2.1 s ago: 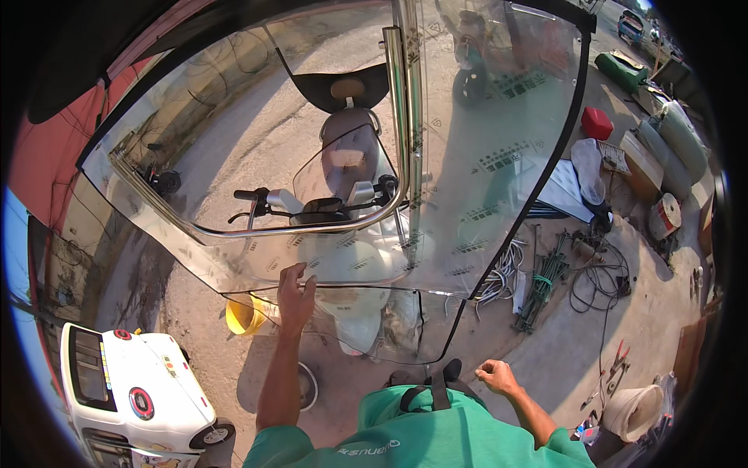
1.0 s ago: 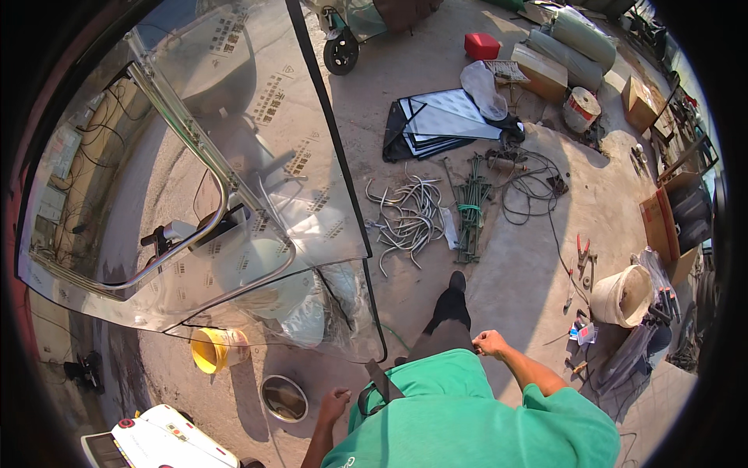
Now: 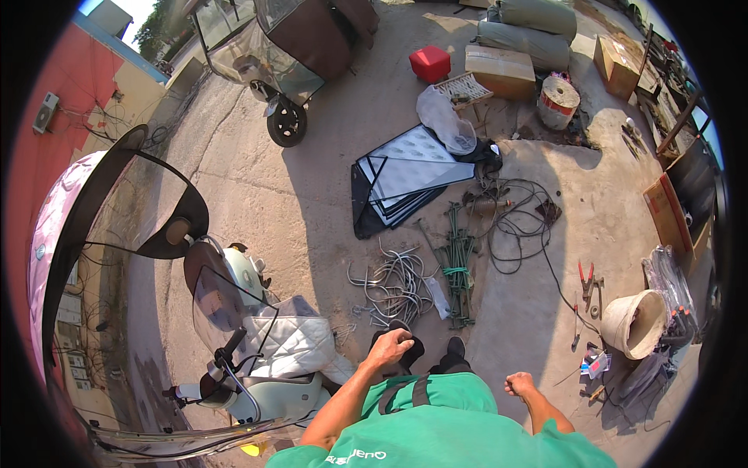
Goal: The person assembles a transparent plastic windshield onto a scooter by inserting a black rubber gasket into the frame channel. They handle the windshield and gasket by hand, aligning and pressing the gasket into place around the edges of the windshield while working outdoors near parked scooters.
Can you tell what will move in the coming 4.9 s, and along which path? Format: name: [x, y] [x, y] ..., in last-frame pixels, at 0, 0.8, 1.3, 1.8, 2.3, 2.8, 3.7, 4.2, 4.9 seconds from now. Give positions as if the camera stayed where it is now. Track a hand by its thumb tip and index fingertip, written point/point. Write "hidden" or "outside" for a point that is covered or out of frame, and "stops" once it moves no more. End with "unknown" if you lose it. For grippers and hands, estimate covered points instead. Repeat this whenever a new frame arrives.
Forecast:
thin white zip tie: hidden hidden hidden hidden hidden hidden [346, 283] [346, 283] [347, 302]
left hand: [412, 342]/[409, 337] [294, 237]/[296, 239] [289, 174]/[291, 178] [298, 148]/[298, 152] [313, 114]/[313, 116] [325, 107]/[325, 108] [379, 169]/[381, 170] [393, 161]/[397, 160] [384, 187]/[388, 187]
right hand: [508, 378]/[507, 380] [413, 299]/[413, 303] [360, 230]/[362, 238] [370, 195]/[368, 200] [311, 169]/[312, 174] [295, 160]/[296, 164] [332, 262]/[331, 265] [349, 317]/[353, 325] [349, 314]/[349, 317]

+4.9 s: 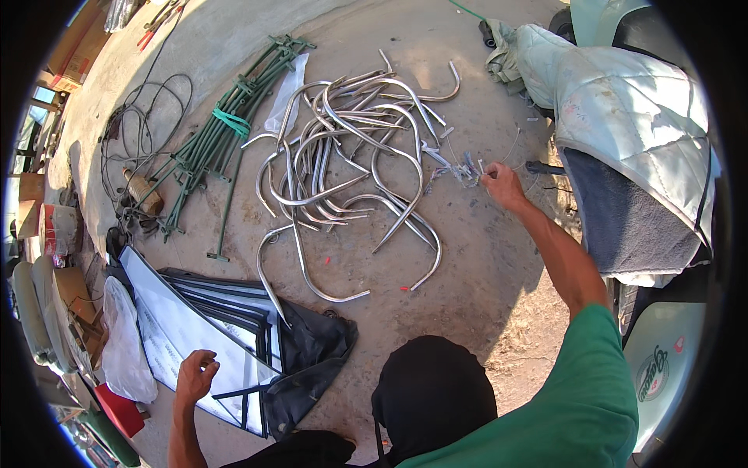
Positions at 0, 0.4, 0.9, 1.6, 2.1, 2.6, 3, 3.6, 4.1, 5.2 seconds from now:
small tapered clear plastic panel with black trim: [199, 336] [199, 336] [219, 329] [216, 333] [221, 331] [211, 339] [222, 333] [222, 343] [222, 363] [228, 372]
large printed clear plastic panel with black border: [187, 349] [187, 349] [187, 349] [187, 349] [187, 349] [187, 349] [187, 349] [187, 349] [187, 349] [210, 334]
thin white zip tie: [482, 171] [455, 263] [428, 275] hidden hidden hidden hidden hidden hidden hidden
left hand: [215, 365]/[212, 357] [210, 346]/[210, 339] [214, 388]/[205, 387] [227, 387]/[215, 387] [228, 381]/[230, 378] [225, 395]/[228, 392] [230, 389]/[229, 391] [222, 384]/[223, 383] [208, 401]/[209, 399] [215, 413]/[220, 415]
right hand: [484, 178]/[488, 173] [475, 233]/[481, 233] [414, 256]/[422, 254] [250, 326]/[255, 309] [243, 333]/[244, 317] [225, 345]/[224, 334] [239, 327]/[236, 308] [213, 359]/[205, 348] [223, 355]/[225, 343] [246, 314]/[249, 308]

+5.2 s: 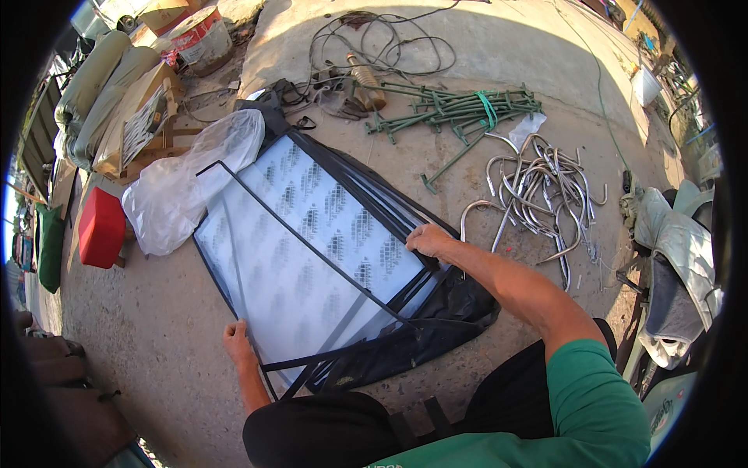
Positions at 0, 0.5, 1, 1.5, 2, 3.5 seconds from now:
small tapered clear plastic panel with black trim: [292, 292] [294, 282] [293, 289] [307, 272] [300, 263] [313, 282]
large printed clear plastic panel with black border: [313, 243] [317, 238] [322, 235] [328, 230] [326, 220] [326, 202]
left hand: [242, 321]/[244, 327] [262, 319]/[261, 322] [264, 320]/[264, 324] [253, 316]/[257, 320] [263, 316]/[252, 302] [342, 273]/[325, 257]
right hand: [405, 247]/[407, 245] [410, 243]/[402, 236] [431, 228]/[417, 218] [415, 235]/[407, 224] [408, 240]/[404, 231] [399, 218]/[379, 205]

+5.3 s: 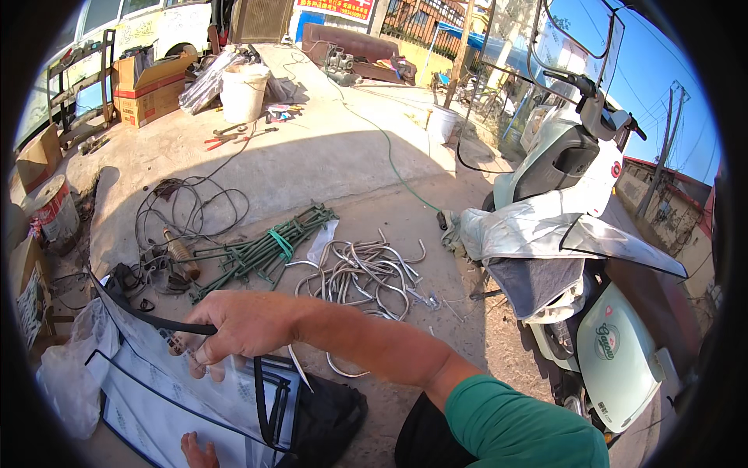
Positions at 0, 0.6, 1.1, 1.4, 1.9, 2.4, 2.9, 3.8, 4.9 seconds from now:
large printed clear plastic panel with black border: [181, 380] [190, 345] [203, 360] [161, 344] [202, 395] [209, 391] [210, 390] stops
left hand: [211, 442]/[195, 432] [177, 413]/[185, 412] [143, 402]/[160, 394] [118, 424]/[120, 417] [150, 440]/[151, 438] [169, 449]/[171, 445] [187, 458]/[179, 450] stops
right hand: [207, 365]/[193, 364] [212, 323]/[190, 322] [250, 343]/[222, 342] [235, 327]/[213, 322] [255, 358]/[244, 352] [256, 361]/[238, 350] [259, 362]/[240, 353] [273, 361]/[261, 352] [294, 358]/[288, 357]

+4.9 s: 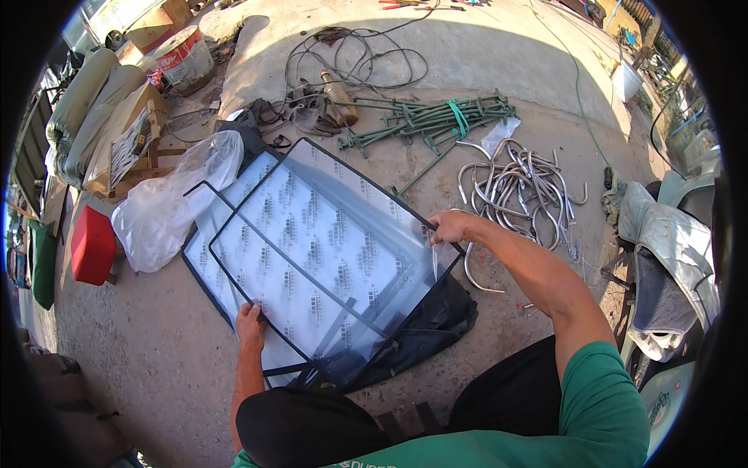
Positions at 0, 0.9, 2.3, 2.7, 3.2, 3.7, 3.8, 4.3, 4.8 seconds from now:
small tapered clear plastic panel with black trim: [278, 298] [278, 298] [205, 326] [222, 333] [238, 329] [239, 330] [238, 331] [249, 317] [237, 348]
large printed clear plastic panel with black border: [333, 252] [303, 262] [312, 259] stops
black fabric cover: [432, 328] [432, 328] [432, 328] [412, 326] [420, 328] [427, 320] stops
left hand: [256, 304]/[258, 302] [241, 323]/[234, 324] [160, 338]/[160, 344] [165, 316]/[165, 321] [188, 313]/[187, 318] [190, 324]/[192, 326] [186, 327]/[192, 325] [336, 394]/[331, 382] [344, 400]/[348, 399]
right hand: [432, 242]/[426, 239] [418, 253]/[418, 246] [354, 297]/[345, 269] [385, 384]/[379, 380] [392, 392]/[392, 387] [353, 384]/[349, 375] [349, 385]/[343, 377] [348, 387]/[348, 381] [346, 383]/[348, 381]

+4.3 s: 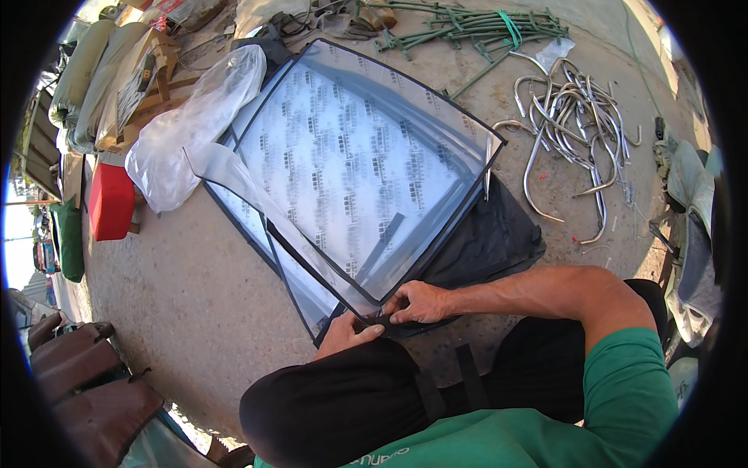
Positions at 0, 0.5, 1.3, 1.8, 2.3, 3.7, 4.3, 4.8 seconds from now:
small tapered clear plastic panel with black trim: [280, 240] [267, 277] [290, 270] [293, 263] [274, 252] hidden hidden hidden
black fabric cover: [485, 248] [484, 249] [480, 253] [475, 268] [488, 259] stops
left hand: [379, 329]/[373, 314] [387, 336]/[390, 333] [385, 335]/[392, 337] [363, 318]/[378, 321] [326, 310]/[348, 309] unknown
right hand: [393, 320]/[392, 312] [391, 315]/[392, 312] [402, 328]/[397, 321] [423, 372]/[415, 364] [381, 303]/[377, 295] unknown

